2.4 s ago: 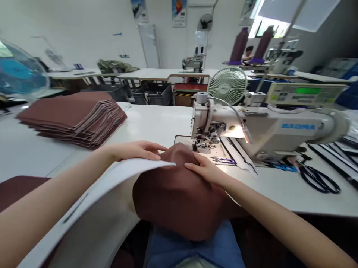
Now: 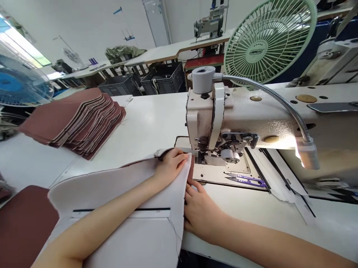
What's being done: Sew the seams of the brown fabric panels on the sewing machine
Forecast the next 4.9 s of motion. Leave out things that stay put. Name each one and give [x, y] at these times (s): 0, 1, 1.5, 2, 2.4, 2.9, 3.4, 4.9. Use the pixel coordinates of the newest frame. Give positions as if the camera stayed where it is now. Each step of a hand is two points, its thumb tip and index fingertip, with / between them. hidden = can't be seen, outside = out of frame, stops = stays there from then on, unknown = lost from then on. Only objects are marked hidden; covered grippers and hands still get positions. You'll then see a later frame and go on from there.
brown fabric panel with white lining: [123, 212] [132, 207] [133, 206] [138, 206] [143, 208] [142, 205] [142, 204] [149, 190]
left hand: [183, 159]/[187, 158] [188, 167]/[198, 162] [189, 166]/[199, 162] [192, 165]/[200, 160] [196, 162]/[202, 159] [197, 162]/[202, 162] [197, 163]/[202, 163] [194, 170]/[200, 163]
right hand: [176, 219]/[174, 205] [178, 231]/[174, 215] [178, 231]/[173, 214] [184, 224]/[178, 209] [189, 224]/[185, 211] [190, 225]/[186, 216] [190, 231]/[187, 222] [193, 214]/[190, 206]

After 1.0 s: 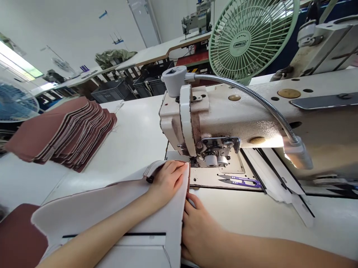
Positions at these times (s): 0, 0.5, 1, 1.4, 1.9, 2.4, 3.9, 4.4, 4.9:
brown fabric panel with white lining: [120, 223] [122, 222] [128, 220] [133, 222] [132, 219] [132, 218] [140, 202] [130, 207] [131, 204]
left hand: [180, 173]/[190, 166] [181, 172]/[191, 166] [184, 170]/[192, 164] [188, 167]/[195, 163] [189, 166]/[194, 166] [189, 168]/[195, 167] [186, 175]/[192, 167] [170, 243]/[192, 213] [173, 234]/[195, 208]
right hand: [172, 243]/[168, 225] [172, 243]/[168, 224] [179, 235]/[173, 218] [184, 234]/[181, 219] [185, 234]/[181, 224] [186, 242]/[182, 231] [188, 222]/[185, 213] [184, 252]/[178, 232] [188, 260]/[182, 233]

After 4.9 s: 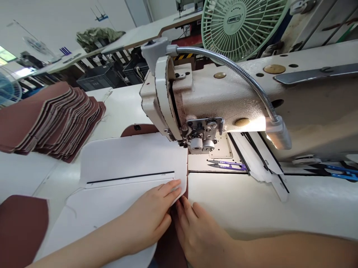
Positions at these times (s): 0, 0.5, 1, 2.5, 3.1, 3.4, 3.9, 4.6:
brown fabric panel with white lining: [120, 190] [125, 179] [127, 167] [127, 147] [125, 149] [126, 154] [129, 157] [133, 152]
left hand: [162, 214]/[184, 191] [167, 197]/[185, 180] [172, 177]/[184, 168] [161, 165]/[175, 159] [169, 160]/[179, 160] [174, 159]/[176, 164] [172, 159]/[176, 162] [173, 159]/[181, 158]
right hand: [176, 234]/[172, 213] [183, 213]/[177, 200] [182, 199]/[177, 185] [189, 175]/[181, 165] [185, 169]/[181, 166] [186, 173]/[179, 162] [188, 166]/[180, 162] [197, 163]/[186, 160]

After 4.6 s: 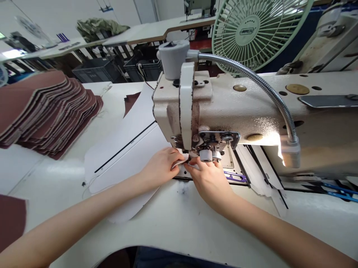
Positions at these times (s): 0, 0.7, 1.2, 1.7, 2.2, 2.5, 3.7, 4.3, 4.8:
brown fabric panel with white lining: [131, 155] [134, 148] [134, 146] [132, 149] [115, 180] [78, 251] [113, 227] [111, 227] [103, 234]
left hand: [174, 165]/[182, 165] [178, 160]/[186, 159] [178, 162]/[183, 163] [177, 154]/[179, 149] [149, 183]/[156, 162] [127, 179]/[139, 160] [180, 173]/[188, 160] [175, 177]/[185, 177] [192, 208]/[183, 194]
right hand: [198, 171]/[186, 166] [195, 166]/[186, 160] [192, 168]/[186, 162] [190, 171]/[184, 165] [188, 174]/[181, 172] [176, 189]/[159, 186] [181, 222]/[182, 220] [206, 186]/[200, 179] [266, 170]/[266, 181]

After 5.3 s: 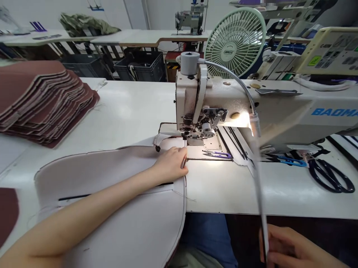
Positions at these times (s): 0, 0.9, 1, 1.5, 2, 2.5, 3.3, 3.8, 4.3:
brown fabric panel with white lining: [115, 205] [137, 174] [140, 171] [146, 175] [135, 180] [130, 184] [129, 187] [132, 181] [137, 174]
narrow white strip with black edge: [223, 160] [180, 188] [181, 187] [181, 189] [182, 192] [184, 190] [184, 188] [187, 186] [187, 184]
left hand: [183, 165]/[183, 162] [175, 152]/[171, 152] [176, 152]/[172, 152] [180, 156]/[177, 158] [177, 149]/[184, 148] [179, 147]/[185, 149] [178, 147]/[185, 149] [178, 158]/[185, 154] [179, 156]/[185, 152]

